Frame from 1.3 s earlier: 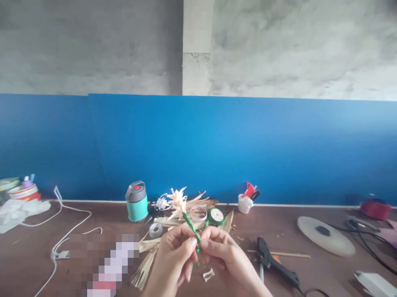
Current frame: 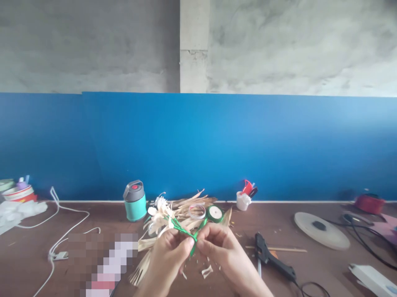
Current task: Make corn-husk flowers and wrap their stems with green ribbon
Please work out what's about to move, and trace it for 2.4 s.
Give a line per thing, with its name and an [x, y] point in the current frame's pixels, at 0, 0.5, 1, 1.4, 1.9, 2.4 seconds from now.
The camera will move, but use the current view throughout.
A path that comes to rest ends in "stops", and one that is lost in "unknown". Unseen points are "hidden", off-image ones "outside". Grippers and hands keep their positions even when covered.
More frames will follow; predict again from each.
corn-husk flower sprig with green stem: [170, 220] [173, 219] [173, 217] [172, 228] [171, 218] [179, 214]
green ribbon: [194, 246] [193, 252] [195, 253] [195, 248] [192, 252] [192, 258]

